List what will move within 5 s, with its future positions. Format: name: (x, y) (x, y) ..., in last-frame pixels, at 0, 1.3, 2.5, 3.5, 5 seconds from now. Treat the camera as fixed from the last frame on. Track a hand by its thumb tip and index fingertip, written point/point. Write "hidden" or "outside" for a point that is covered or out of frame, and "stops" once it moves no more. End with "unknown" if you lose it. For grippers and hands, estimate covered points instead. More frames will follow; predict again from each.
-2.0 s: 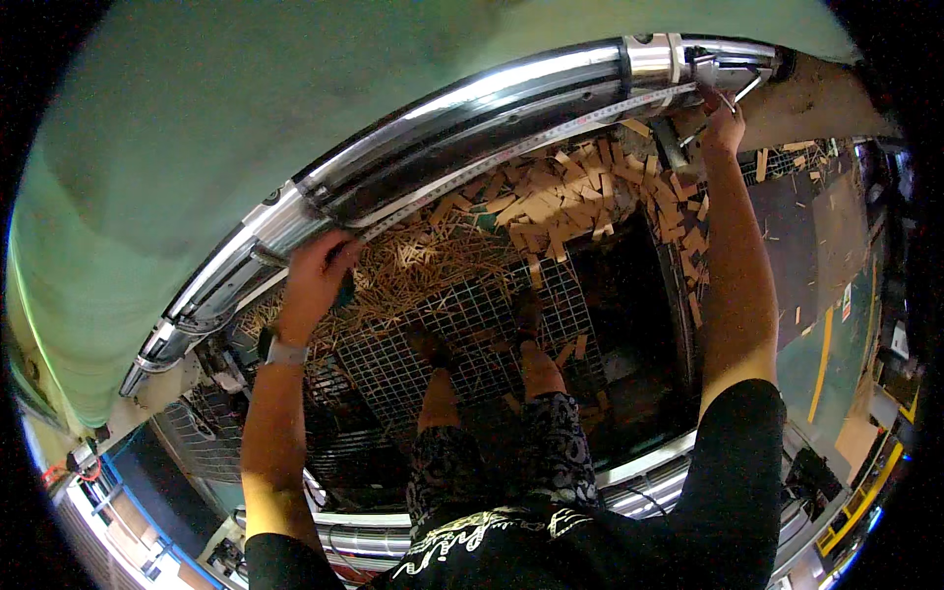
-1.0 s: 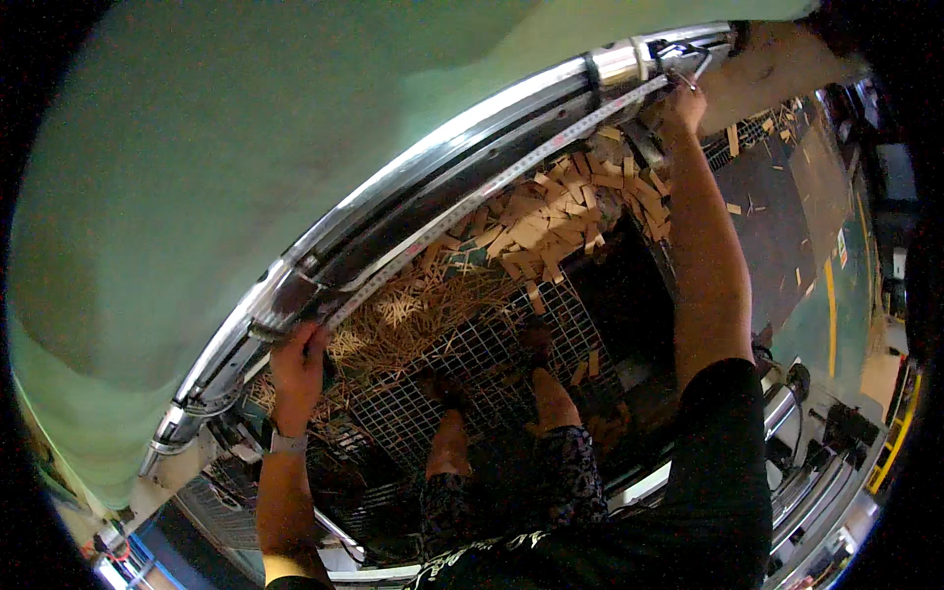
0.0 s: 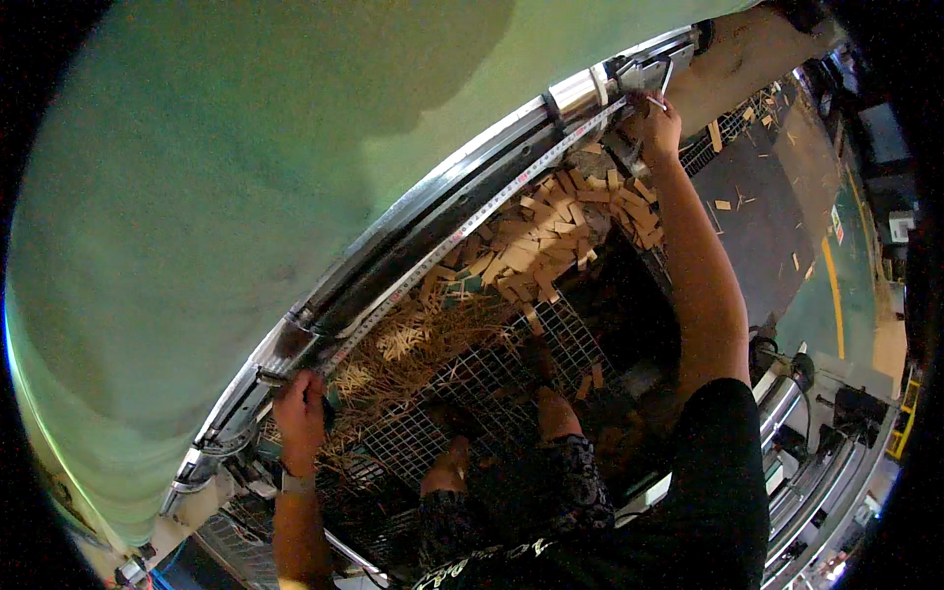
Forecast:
tape measure with teal case: (457, 236) (445, 243) (395, 294) (431, 249) (423, 267)
metal wrench and hex key bunch: (656, 97) (635, 48) (493, 175) (618, 83) (570, 169)
chrome shaft collar: (583, 96) (578, 93) (562, 113) (572, 105) (553, 126)
right hand: (653, 93)/(643, 96) (625, 47)/(615, 37) (507, 98)/(480, 119) (638, 95)/(622, 80) (558, 154)/(555, 139)

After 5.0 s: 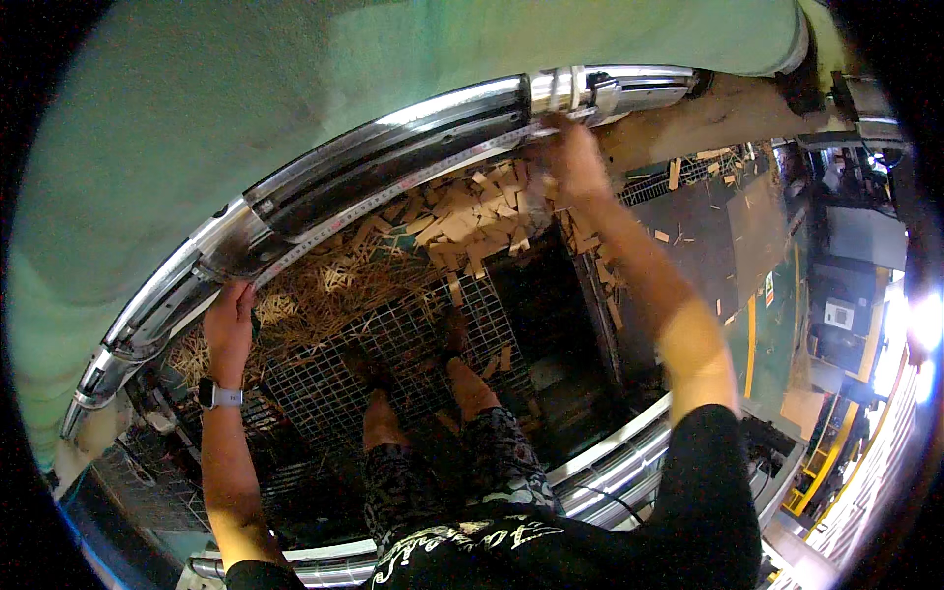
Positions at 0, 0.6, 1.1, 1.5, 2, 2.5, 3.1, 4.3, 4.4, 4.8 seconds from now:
tape measure with teal case: (383, 195) (355, 257) (384, 309) (370, 329) (373, 321) (380, 317) (387, 311) (372, 322) (374, 320) (375, 332)
metal wrench and hex key bunch: (546, 147) (578, 131) (605, 92) (627, 97) (629, 86) (623, 79) (613, 84) (595, 101) (600, 122) (413, 141)
left hand: (248, 290)/(245, 286) (241, 307)/(237, 305) (271, 362)/(270, 360) (288, 391)/(288, 397) (295, 393)/(292, 402) (301, 385)/(299, 394) (304, 381)/(306, 385) (296, 399)/(294, 403) (293, 394)/(291, 399) (297, 390)/(295, 394)
right hand: (540, 131)/(542, 119) (573, 148)/(566, 138) (621, 102)/(604, 95) (622, 95)/(613, 95) (628, 76)/(613, 65) (627, 69)/(614, 57) (627, 97)/(610, 79) (612, 126)/(605, 108) (596, 137)/(594, 124) (441, 84)/(440, 77)

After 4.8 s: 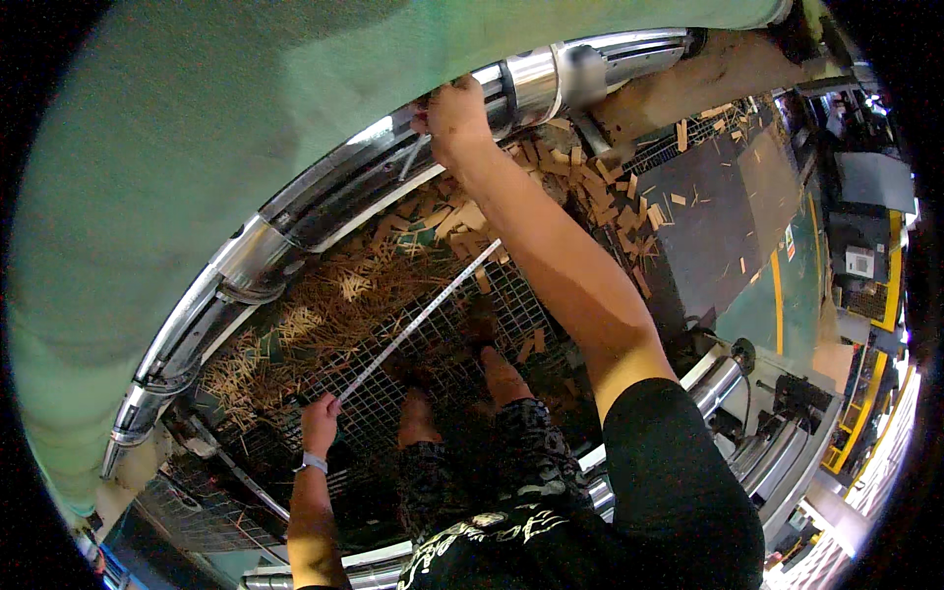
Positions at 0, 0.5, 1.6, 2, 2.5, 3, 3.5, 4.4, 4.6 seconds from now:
tape measure with teal case: (407, 330) (421, 329) (444, 304) (446, 306) (389, 281) (401, 202) (353, 219) (373, 202) (372, 202)
metal wrench and hex key bunch: (420, 136) (472, 85) (571, 55) (561, 41) (507, 130) (494, 233) (480, 259) (580, 58) (585, 48)
left hand: (336, 398)/(335, 403) (344, 402)/(345, 407) (374, 385)/(368, 391) (372, 388)/(369, 394) (312, 376)/(309, 374) (257, 333)/(253, 328) (256, 307)/(251, 304) (250, 306)/(244, 308) (249, 305)/(243, 306)
right hand: (439, 77)/(436, 69) (463, 75)/(461, 63) (572, 57)/(568, 52) (574, 48)/(572, 36) (511, 92)/(500, 107) (500, 243)/(493, 263) (483, 260)/(482, 277) (607, 72)/(580, 47) (618, 55)/(580, 39)

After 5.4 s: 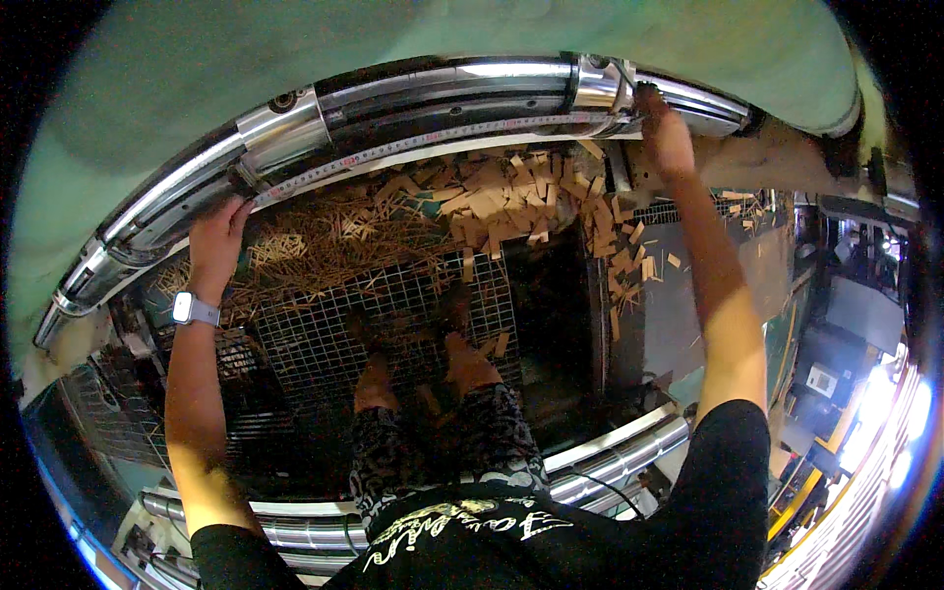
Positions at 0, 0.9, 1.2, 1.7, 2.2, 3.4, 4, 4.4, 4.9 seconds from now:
tape measure with teal case: (413, 142) (397, 145) (412, 140) (396, 146) (390, 144) (373, 147) (398, 140) stops
metal wrench and hex key bunch: (634, 90) (564, 143) (638, 104) (662, 89) (666, 82) (489, 79) (638, 103) (651, 89) (630, 91)
chrome shaft collar: (603, 86) (598, 90) (598, 90) (610, 93) (612, 85) (580, 86) stops
left hand: (247, 206)/(241, 200) (245, 198)/(238, 195) (243, 198)/(234, 198) (245, 197)/(237, 195) (241, 198)/(234, 194) (232, 200)/(226, 194) (227, 200)/(219, 199) stops
right hand: (653, 118)/(641, 98) (568, 129)/(566, 122) (656, 131)/(638, 107) (669, 95)/(655, 85) (677, 94)/(667, 76) (539, 58)/(516, 62) (645, 121)/(633, 101) (671, 95)/(649, 73) (645, 116)/(628, 92)

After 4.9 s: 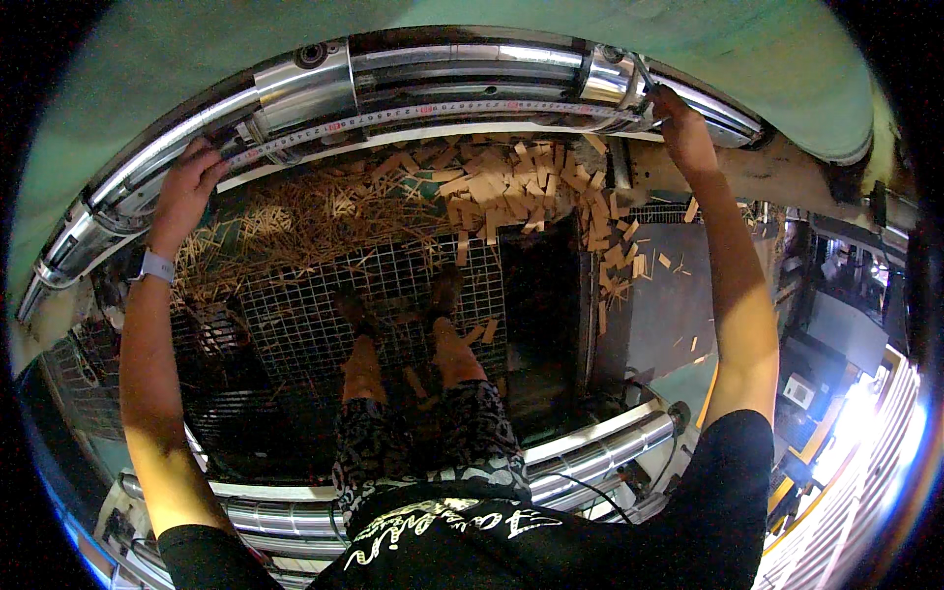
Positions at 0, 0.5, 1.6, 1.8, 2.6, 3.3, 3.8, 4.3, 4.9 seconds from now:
tape measure with teal case: (413, 111) (371, 121) (382, 112) (387, 111) (344, 119) (345, 115) (338, 118) (304, 137) (300, 135)
metal wrench and hex key bunch: (653, 91) (597, 126) (639, 101) (645, 92) (650, 83) (597, 119) (583, 99) (578, 92) (571, 91)
chrome shaft collar: (615, 80) (587, 59) stops
left hand: (222, 165)/(213, 162) (225, 169)/(216, 165) (215, 163)/(208, 158) (215, 164)/(205, 162) (220, 162)/(216, 154) (221, 161)/(222, 143) (217, 165)/(220, 148) (204, 156)/(186, 177) (200, 170)/(184, 178)
right hand: (666, 118)/(651, 92) (601, 104)/(589, 99) (642, 133)/(631, 111) (657, 120)/(636, 98) (656, 118)/(642, 92) (595, 97)/(591, 97) (593, 70)/(589, 73) (596, 63)/(592, 56) (591, 62)/(586, 55)

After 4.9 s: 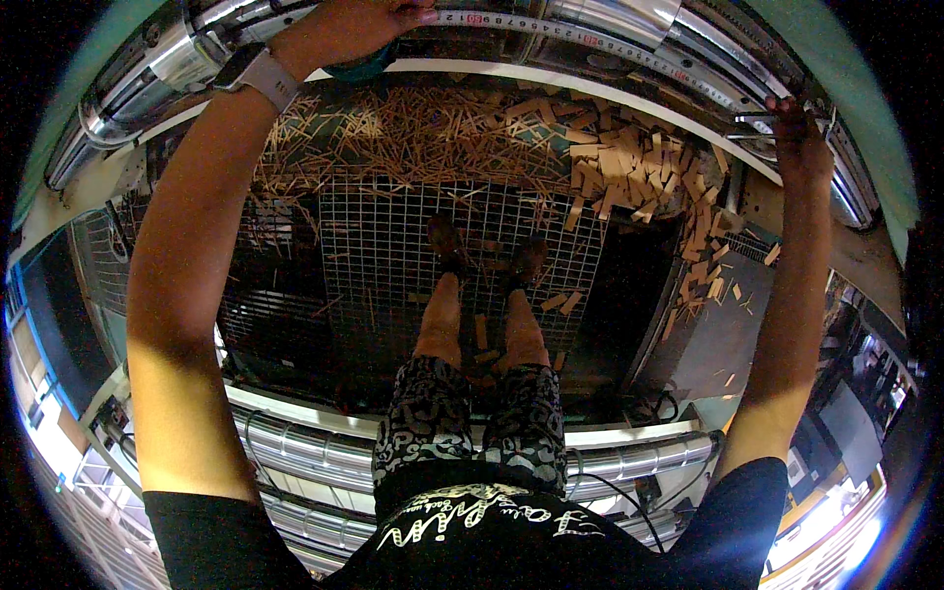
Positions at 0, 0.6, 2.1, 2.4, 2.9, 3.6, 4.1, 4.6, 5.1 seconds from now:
tape measure with teal case: (587, 38) (598, 47) (593, 30) (595, 30) (594, 32) (600, 32) (605, 33) (602, 34) (612, 39)
metal wrench and hex key bunch: (767, 125) (748, 126) (758, 134) (757, 135) (756, 127) (754, 126) (754, 132) (752, 131) (759, 168)
left hand: (414, 12)/(394, 9) (416, 14)/(418, 3) (417, 7)/outside (423, 7)/outside (423, 7)/outside (429, 6)/outside stops
right hand: (793, 113)/(788, 103) (782, 114)/(770, 107) (787, 115)/(771, 111) (782, 115)/(770, 113) (789, 112)/(775, 104) (777, 110)/(768, 110) (780, 118)/(776, 110) (781, 116)/(776, 111) (785, 158)/(759, 143)

